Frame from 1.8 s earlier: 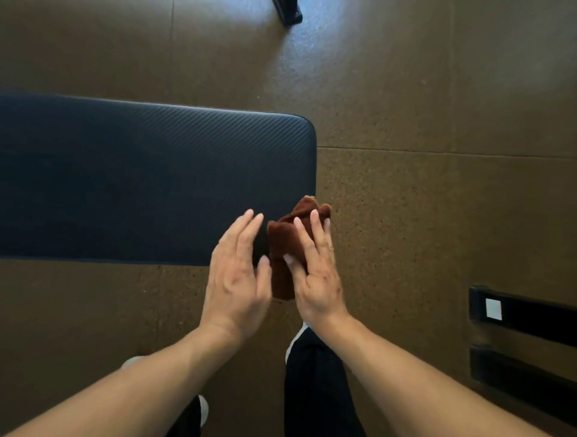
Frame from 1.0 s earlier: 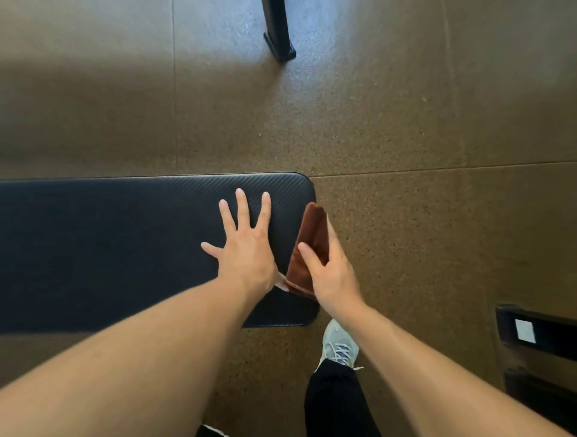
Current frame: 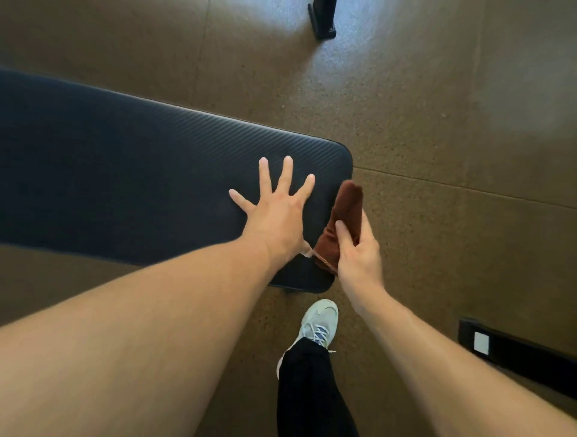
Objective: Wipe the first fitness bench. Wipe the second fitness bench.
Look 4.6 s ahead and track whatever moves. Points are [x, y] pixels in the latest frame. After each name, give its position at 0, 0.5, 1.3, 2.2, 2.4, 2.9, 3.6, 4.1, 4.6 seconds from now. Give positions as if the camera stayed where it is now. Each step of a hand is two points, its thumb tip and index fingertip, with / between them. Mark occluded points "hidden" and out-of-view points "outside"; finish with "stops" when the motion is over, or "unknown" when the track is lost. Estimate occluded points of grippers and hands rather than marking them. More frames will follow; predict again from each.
brown cleaning cloth: [342, 223] [158, 239] outside [203, 258] [275, 268] [340, 329] hidden hidden hidden
left hand: [313, 252]/[311, 173] [124, 319]/[91, 262] outside [154, 330]/[153, 292] [232, 322]/[234, 286] [336, 355]/[320, 319] unknown
right hand: [340, 219]/[354, 195] [168, 278]/[122, 255] outside [219, 295]/[185, 288] [290, 307]/[252, 295] [355, 369]/[321, 326] unknown

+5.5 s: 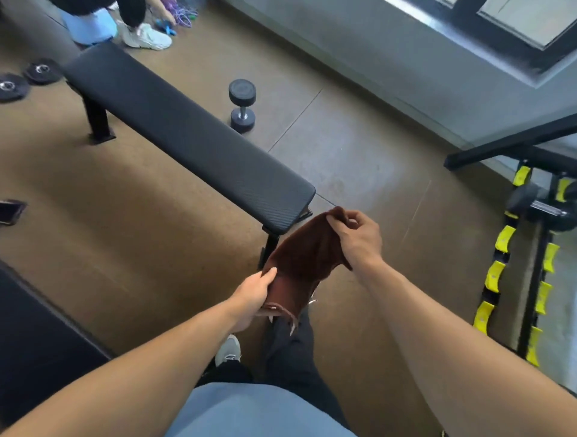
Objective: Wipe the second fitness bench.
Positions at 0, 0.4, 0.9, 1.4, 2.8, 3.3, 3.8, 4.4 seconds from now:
brown cleaning cloth: [304, 261] [299, 204] [279, 210] [265, 207] [268, 191] [277, 168] [293, 201] [304, 181]
left hand: [275, 268]/[278, 277] [283, 190]/[297, 206] [259, 210]/[260, 215] [240, 209]/[239, 205] [247, 205]/[245, 184] [256, 206]/[246, 185] [272, 197]/[276, 170] [291, 209]/[291, 174]
right hand: [329, 213]/[334, 214] [297, 222]/[291, 215] [281, 224]/[282, 209] [255, 220]/[255, 200] [258, 195]/[259, 179] [277, 167]/[280, 157] [289, 207]/[291, 193] [302, 178]/[305, 178]

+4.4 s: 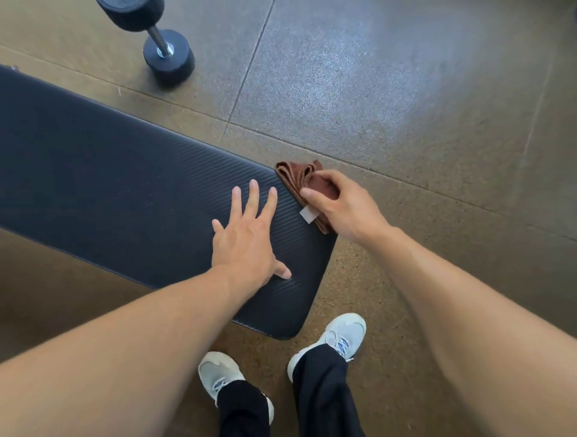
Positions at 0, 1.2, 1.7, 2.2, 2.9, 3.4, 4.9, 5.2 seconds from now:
brown cleaning cloth: [309, 189] [246, 151] [328, 208] [332, 195] [342, 203] [306, 303] [187, 282] [181, 273]
left hand: [294, 275]/[270, 183] [289, 271]/[258, 182] [291, 275]/[259, 182] [290, 277]/[261, 184] [294, 276]/[264, 184] [261, 306]/[229, 262] [151, 341]/[106, 312] [158, 327]/[151, 305]
right hand: [301, 188]/[310, 176] [236, 152]/[234, 148] [326, 237]/[329, 204] [320, 196]/[335, 174] [334, 207]/[357, 181] [300, 310]/[328, 284] [210, 317]/[167, 304] [198, 306]/[148, 290]

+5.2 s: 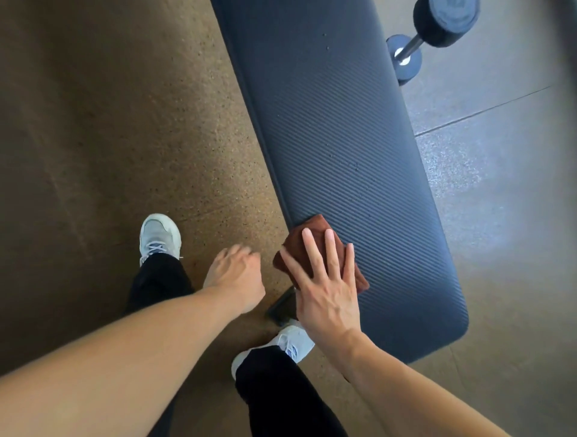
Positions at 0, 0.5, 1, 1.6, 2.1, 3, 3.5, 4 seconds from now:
brown cleaning cloth: [318, 257] [250, 66] [260, 97] [389, 206] [312, 190] [320, 157] [300, 114] outside
left hand: [257, 272]/[257, 245] [198, 208]/[205, 193] [187, 164]/[187, 150] [294, 166]/[308, 116] [289, 120]/[296, 84] [285, 108]/[292, 90] [209, 131]/[229, 83] [145, 50]/outside
right hand: [300, 288]/[287, 245] [234, 90]/[213, 44] [246, 132]/[226, 89] [383, 219]/[411, 187] [277, 198]/[288, 172] [291, 165]/[298, 137] [268, 120]/[285, 94] outside

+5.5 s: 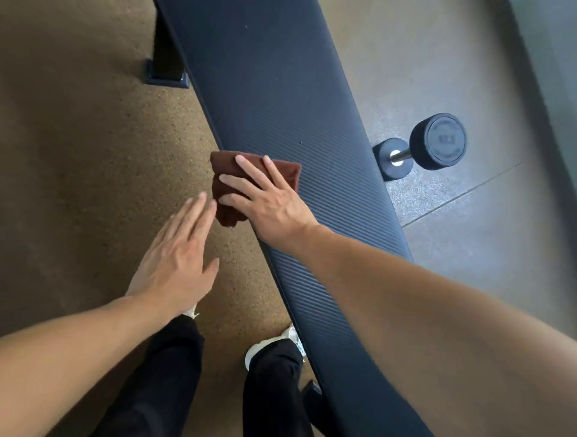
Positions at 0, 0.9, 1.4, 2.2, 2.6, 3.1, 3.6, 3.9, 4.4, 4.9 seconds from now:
brown cleaning cloth: [252, 185] [392, 224] [379, 234] [351, 115] [276, 174] [336, 84] [261, 110] [333, 65] [210, 15] [205, 75]
left hand: [222, 256]/[209, 194] [310, 283]/[327, 202] [322, 280]/[338, 203] [217, 169]/[230, 102] [221, 183]/[241, 120] [250, 161]/[265, 106] [163, 150]/[158, 78] [162, 133]/[145, 62] [128, 135]/[99, 68] [127, 141]/[89, 75]
right hand: [252, 209]/[223, 194] [382, 225]/[398, 197] [365, 244]/[377, 215] [338, 111]/[355, 91] [252, 196]/[250, 157] [324, 89]/[335, 59] [256, 134]/[245, 92] [316, 55]/[334, 35] [193, 31]/[188, 4] [204, 110]/[193, 106]

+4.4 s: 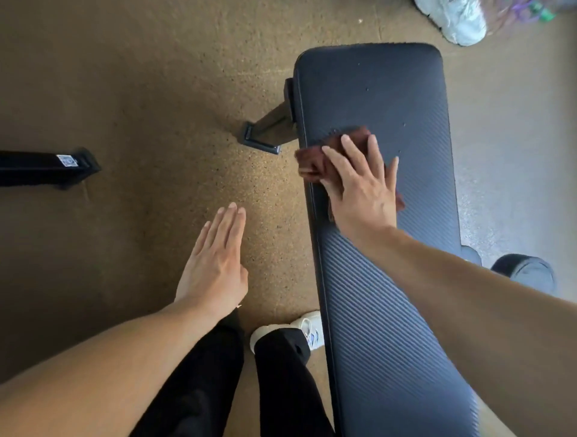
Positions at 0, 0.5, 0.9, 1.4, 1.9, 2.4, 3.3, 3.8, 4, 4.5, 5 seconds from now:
brown cleaning cloth: [347, 169] [322, 211] [315, 176] [309, 79] [401, 261] [378, 236] [427, 127] [343, 119] [433, 57] [319, 56] [320, 39]
left hand: [239, 260]/[234, 204] [238, 266]/[224, 210] [217, 273]/[212, 215] [228, 266]/[235, 210] [319, 209]/[351, 157] [343, 212]/[355, 122] [347, 191]/[354, 102] [293, 132]/[313, 22] [294, 134]/[304, 29] [250, 117]/[244, 35] [247, 93]/[240, 23]
right hand: [327, 179]/[327, 151] [312, 245]/[300, 233] [294, 219]/[291, 207] [296, 99]/[285, 80] [380, 261]/[400, 238] [352, 256]/[364, 217] [410, 148]/[430, 105] [330, 145]/[326, 101] [422, 66]/[437, 39] [274, 63]/[275, 69] [288, 42]/[300, 52]

